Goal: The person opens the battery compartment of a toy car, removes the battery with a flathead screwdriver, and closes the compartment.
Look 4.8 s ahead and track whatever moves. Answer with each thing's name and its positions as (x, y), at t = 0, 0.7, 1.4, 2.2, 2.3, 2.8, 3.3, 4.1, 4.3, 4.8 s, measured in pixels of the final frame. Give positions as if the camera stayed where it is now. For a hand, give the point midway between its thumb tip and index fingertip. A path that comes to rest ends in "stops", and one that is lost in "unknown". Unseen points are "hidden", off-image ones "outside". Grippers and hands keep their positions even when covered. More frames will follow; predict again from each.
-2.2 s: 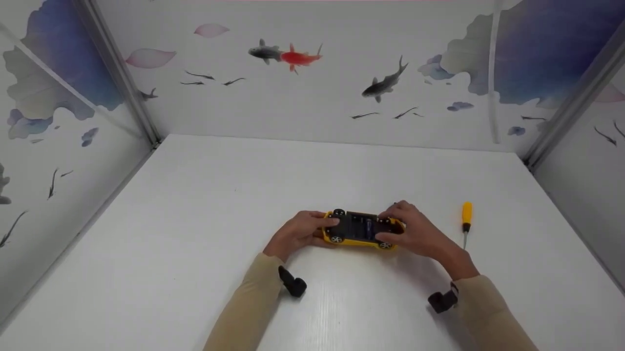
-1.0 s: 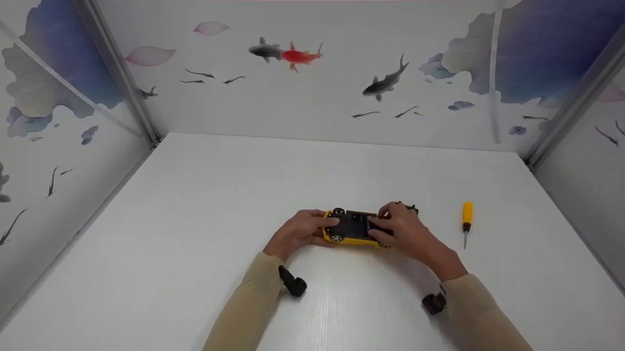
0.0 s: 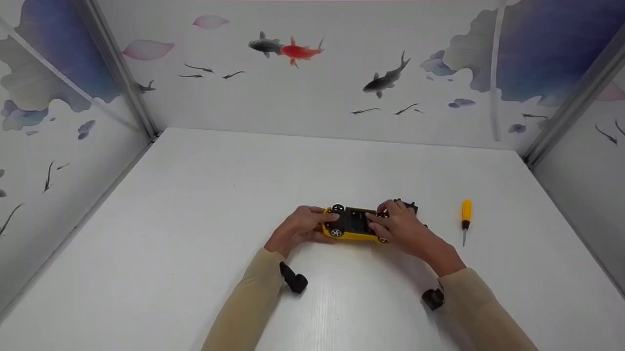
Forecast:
dark blue battery: (368, 223) hidden hidden (370, 227) (373, 227) (391, 228) (421, 219) (439, 227) (437, 232) (437, 233)
right hand: (373, 222) (377, 222) (367, 228) (368, 231) (370, 230) (390, 231) (416, 220) (437, 228) (435, 233) (435, 235)

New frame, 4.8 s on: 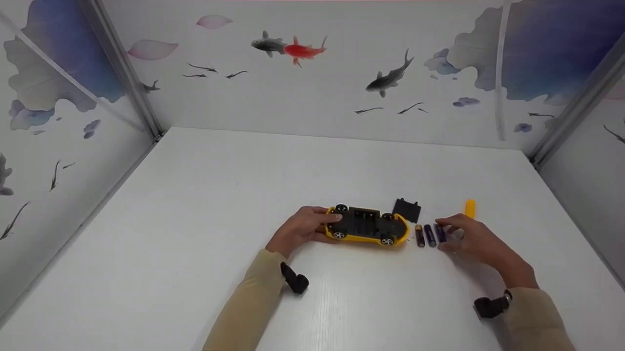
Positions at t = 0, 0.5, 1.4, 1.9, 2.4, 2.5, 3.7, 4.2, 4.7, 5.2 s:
yellow toy car: (366, 225) (366, 225) (361, 197) (355, 182) (358, 179) (359, 178) (367, 188) (362, 195) (358, 199) (352, 200)
left hand: (345, 217) (344, 216) (335, 194) (336, 182) (341, 181) (342, 183) (353, 200) (354, 206) (354, 206) (349, 209)
right hand: (438, 235) (436, 232) (412, 214) (396, 187) (395, 176) (393, 174) (395, 174) (384, 176) (380, 180) (393, 188)

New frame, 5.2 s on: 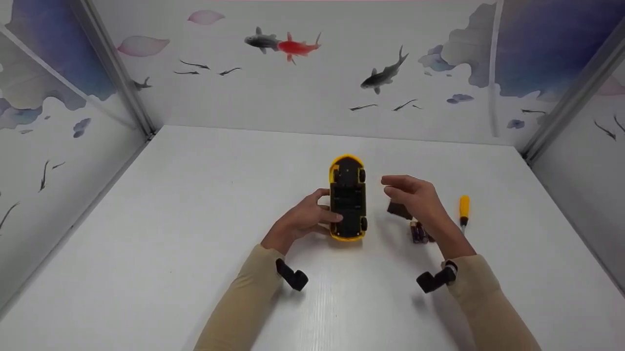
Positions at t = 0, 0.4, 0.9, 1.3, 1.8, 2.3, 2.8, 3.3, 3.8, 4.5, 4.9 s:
black battery cover: (398, 210) (398, 210) (401, 207) (402, 207) (401, 204) (401, 201) (393, 192) (376, 196) (354, 202) (347, 204) (347, 205)
right hand: (388, 185) (405, 191) (408, 201) (410, 207) (409, 205) (414, 194) (408, 185) (391, 189) (371, 194) (364, 197) (364, 197)

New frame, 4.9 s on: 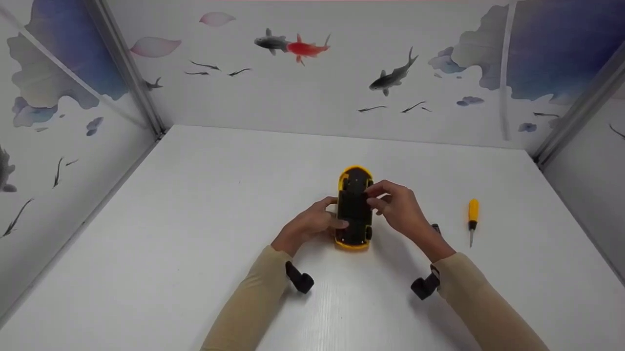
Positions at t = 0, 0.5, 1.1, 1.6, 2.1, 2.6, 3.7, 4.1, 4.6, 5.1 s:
left hand: (350, 214) (349, 214) (349, 213) (349, 213) (349, 213) (351, 212) (352, 202) (351, 203) (352, 201) (347, 193)

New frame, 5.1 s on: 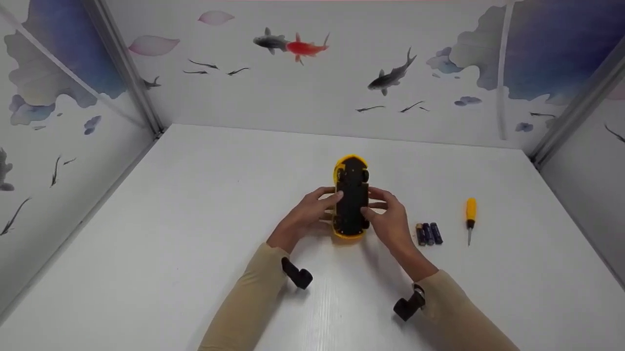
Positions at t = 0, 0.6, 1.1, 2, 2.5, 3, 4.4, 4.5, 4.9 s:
yellow toy car: (351, 198) (349, 201) (353, 197) (353, 193) (354, 193) (351, 195) (334, 201) (330, 200) (316, 195)
left hand: (346, 192) (341, 191) (343, 189) (345, 190) (346, 190) (346, 193) (326, 191) (323, 190) (310, 188)
right hand: (370, 198) (360, 202) (357, 199) (363, 193) (370, 192) (371, 191) (351, 197) (347, 196) (331, 192)

